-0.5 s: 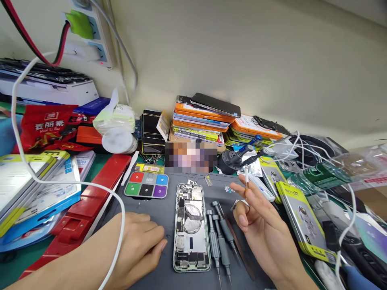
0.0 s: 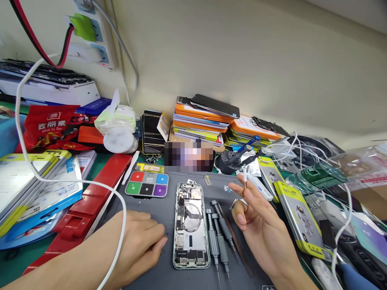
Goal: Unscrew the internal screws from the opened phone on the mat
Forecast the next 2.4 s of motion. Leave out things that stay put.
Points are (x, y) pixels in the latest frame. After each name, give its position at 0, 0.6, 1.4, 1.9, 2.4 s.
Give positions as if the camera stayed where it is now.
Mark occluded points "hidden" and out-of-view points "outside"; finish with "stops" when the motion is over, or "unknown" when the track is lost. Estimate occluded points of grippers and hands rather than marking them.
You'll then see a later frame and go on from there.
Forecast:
white cigarette: (245, 176) (244, 177) (245, 178) (255, 184) (268, 194)

